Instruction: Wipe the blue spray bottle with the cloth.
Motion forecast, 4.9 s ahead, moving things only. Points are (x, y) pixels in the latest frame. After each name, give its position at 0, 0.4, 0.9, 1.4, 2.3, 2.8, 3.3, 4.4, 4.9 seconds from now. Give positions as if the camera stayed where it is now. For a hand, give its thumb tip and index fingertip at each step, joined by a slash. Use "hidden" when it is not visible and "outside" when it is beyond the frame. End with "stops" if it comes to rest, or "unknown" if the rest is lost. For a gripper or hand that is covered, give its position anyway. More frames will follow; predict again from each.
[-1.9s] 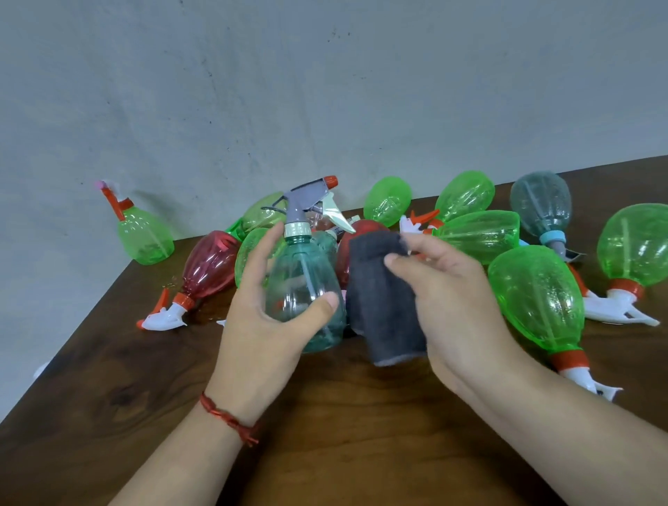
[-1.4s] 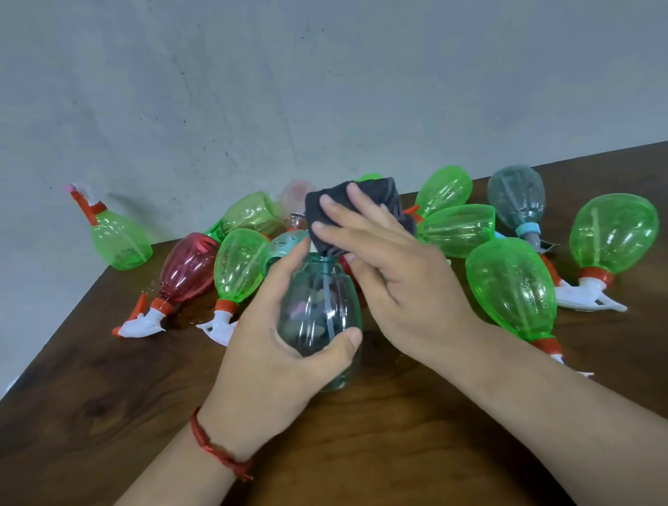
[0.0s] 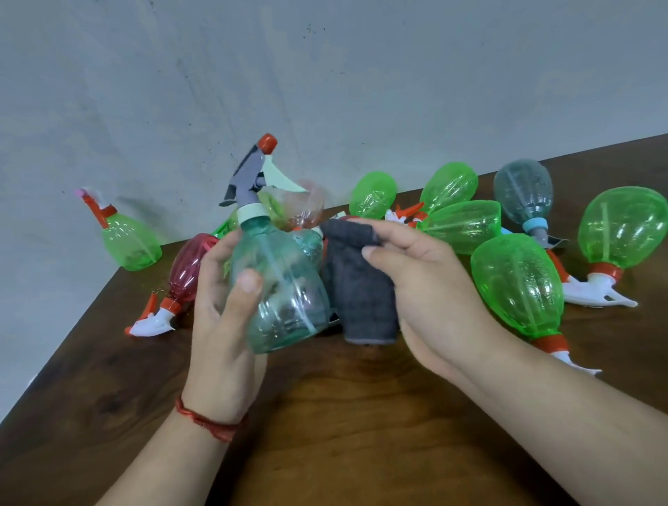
blue-green spray bottle with gray head: (276, 275) (295, 271) (296, 275) (302, 286) (308, 288) (308, 296) (320, 301) (279, 258) (140, 234)
dark gray cloth: (360, 282) (355, 292) (346, 296) (390, 227) (394, 231) (396, 243) (368, 200) (348, 298) (228, 279)
left hand: (277, 272)/(257, 235) (271, 257)/(266, 232) (288, 271)/(289, 244) (327, 305)/(308, 242) (305, 294)/(304, 242) (302, 311)/(308, 253) (322, 311)/(321, 260) (261, 259)/(273, 240) (147, 249)/(117, 205)
right hand: (368, 256)/(344, 228) (361, 264)/(336, 239) (352, 265)/(326, 240) (409, 207)/(387, 170) (414, 205)/(395, 178) (409, 212)/(387, 187) (405, 222)/(374, 181) (359, 271)/(318, 252) (229, 248)/(182, 218)

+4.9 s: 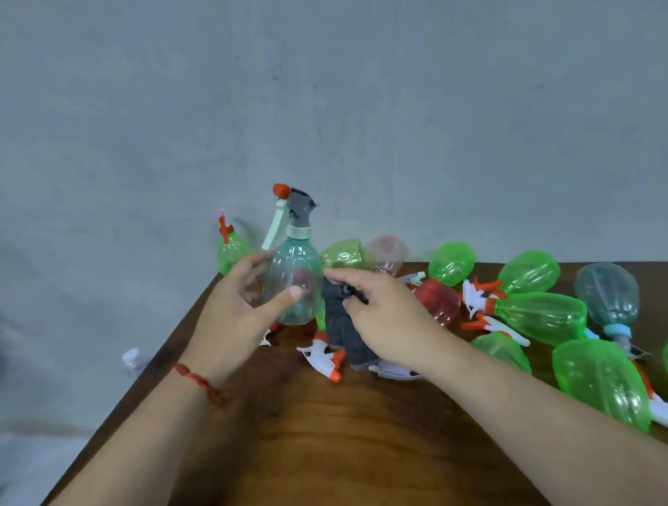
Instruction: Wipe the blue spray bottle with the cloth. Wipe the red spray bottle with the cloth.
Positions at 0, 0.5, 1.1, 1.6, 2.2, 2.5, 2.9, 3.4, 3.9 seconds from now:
blue-green spray bottle with gray head: (294, 273) (259, 260) (264, 249) stops
dark gray cloth: (347, 321) (309, 260) (338, 264) (417, 309) (476, 383) (477, 314) (505, 330) (486, 342) (444, 344)
red spray bottle with white and orange head: (288, 296) (288, 296) (288, 296) (296, 284) (353, 264) (427, 294) (457, 310) (440, 352) (406, 326)
left hand: (303, 288)/(282, 248) (264, 267)/(244, 248) (266, 265)/(248, 263) (302, 313)/(288, 267) (374, 248)/(325, 247) (427, 282)/(424, 285) (455, 305)/(444, 271) (469, 406)/(444, 301) (449, 381)/(410, 287)
right hand: (352, 296)/(321, 265) (311, 239)/(287, 217) (343, 245)/(319, 224) (431, 289)/(393, 260) (477, 349)/(453, 315) (485, 308)/(482, 274) (506, 313)/(501, 284) (494, 331)/(471, 309) (472, 357)/(436, 346)

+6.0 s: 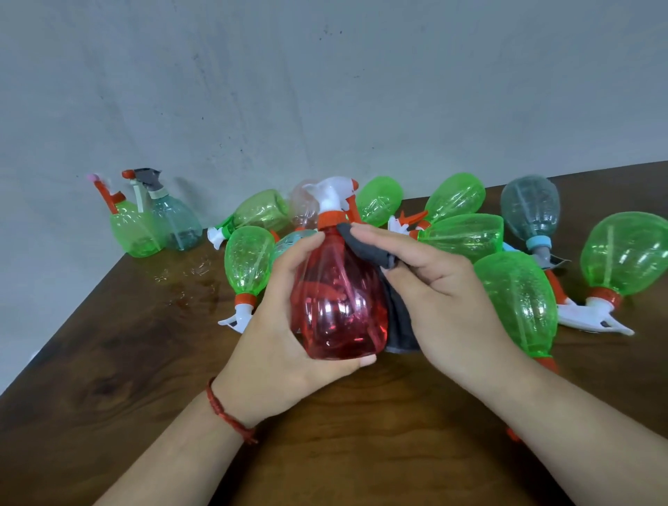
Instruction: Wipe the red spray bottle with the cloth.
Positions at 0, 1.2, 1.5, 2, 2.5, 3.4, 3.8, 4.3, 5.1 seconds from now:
dark gray cloth: (390, 290) (395, 295) (358, 299) (385, 288) (389, 295) (401, 294) (366, 305) (402, 297) (368, 310)
red spray bottle with white and orange head: (339, 292) (348, 296) (289, 261) (337, 287) (334, 284) (349, 294) (292, 264) (352, 297) (289, 259)
left hand: (372, 362)/(330, 242) (381, 362)/(338, 242) (349, 307)/(271, 215) (376, 345)/(322, 234) (373, 344)/(321, 230) (378, 364)/(335, 237) (348, 306)/(271, 216) (381, 362)/(337, 241) (346, 302)/(268, 210)
right hand: (390, 266)/(355, 234) (396, 275)/(359, 242) (382, 294)/(334, 271) (393, 273)/(353, 239) (393, 278)/(356, 246) (398, 268)/(367, 233) (381, 292)/(337, 261) (396, 267)/(364, 233) (378, 294)/(339, 256)

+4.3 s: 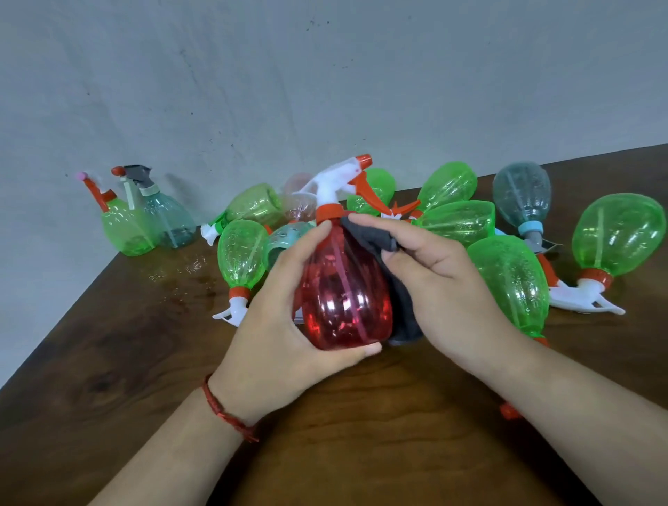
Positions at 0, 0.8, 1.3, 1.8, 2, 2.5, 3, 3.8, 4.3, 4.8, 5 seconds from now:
dark gray cloth: (394, 282) (359, 295) (396, 279) (364, 288) (359, 295) (398, 273) (364, 297) (400, 274) (367, 294) (399, 278) (399, 279)
red spray bottle with white and orange head: (343, 283) (279, 246) (343, 277) (295, 256) (285, 251) (340, 274) (285, 251) (347, 279) (291, 255) (337, 278) (345, 282)
left hand: (374, 346)/(327, 228) (338, 288)/(257, 199) (373, 353)/(325, 217) (348, 300)/(271, 204) (338, 296)/(262, 201) (372, 349)/(321, 218) (339, 293)/(258, 200) (381, 345)/(326, 223) (346, 297)/(267, 206) (378, 348)/(322, 221) (374, 352)/(323, 224)
right hand: (387, 252)/(354, 218) (369, 279)/(329, 242) (386, 255)/(360, 216) (372, 279)/(331, 246) (370, 281)/(325, 250) (387, 250)/(358, 211) (369, 280)/(333, 240) (392, 252)/(361, 214) (370, 279)/(332, 244) (384, 253)/(353, 215) (386, 254)/(356, 216)

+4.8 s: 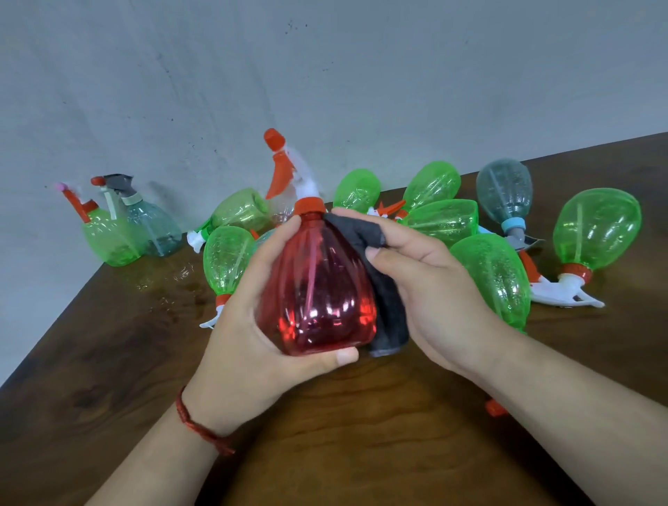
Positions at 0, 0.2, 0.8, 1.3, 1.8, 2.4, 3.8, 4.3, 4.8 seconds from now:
dark gray cloth: (381, 282) (382, 282) (343, 301) (371, 280) (367, 283) (351, 299) (392, 294) (389, 283) (364, 254)
red spray bottle with white and orange head: (318, 284) (328, 287) (262, 257) (326, 292) (315, 285) (283, 266) hidden (333, 291) (329, 293)
left hand: (361, 353)/(302, 227) (359, 356)/(304, 230) (320, 294)/(235, 210) (356, 356)/(312, 238) (352, 344)/(296, 227) (329, 309)/(257, 215) unknown
right hand: (365, 256)/(333, 220) (368, 257)/(336, 221) (355, 290)/(311, 256) (370, 264)/(332, 229) (367, 265)/(329, 228) (353, 279)/(322, 237) (356, 254)/(336, 240) (367, 249)/(348, 230) (376, 252)/(343, 235)

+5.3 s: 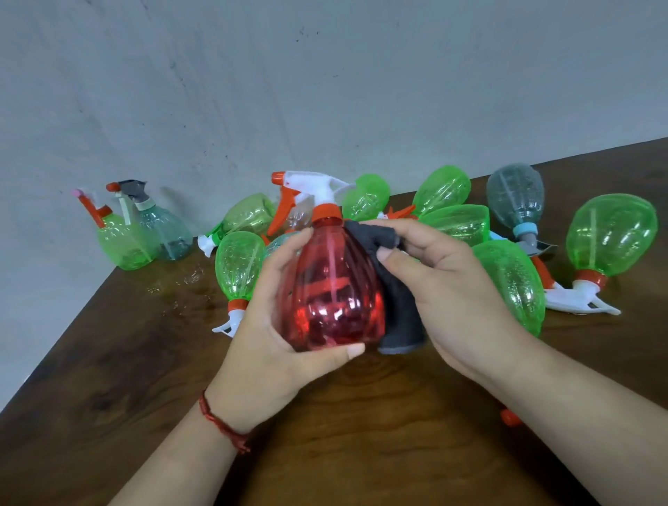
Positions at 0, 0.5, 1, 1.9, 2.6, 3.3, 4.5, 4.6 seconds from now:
dark gray cloth: (394, 288) (368, 293) (352, 301) (345, 335) (362, 286) (353, 231) (383, 223) (397, 234)
red spray bottle with white and orange head: (331, 284) (309, 274) (286, 267) (269, 257) (287, 279) (342, 301) (353, 312) (340, 302)
left hand: (364, 351)/(316, 236) (294, 260)/(283, 224) (281, 261)/(251, 217) (293, 278)/(233, 222) (298, 278)/(224, 217) (369, 331)/(323, 226) (351, 309)/(319, 237) (339, 302)/(305, 231)
right hand: (380, 253)/(361, 227) (365, 276)/(338, 246) (358, 288)/(338, 262) (341, 300)/(312, 283) (366, 266)/(348, 229) (375, 240)/(341, 218) (412, 235)/(373, 219) (425, 235)/(390, 220)

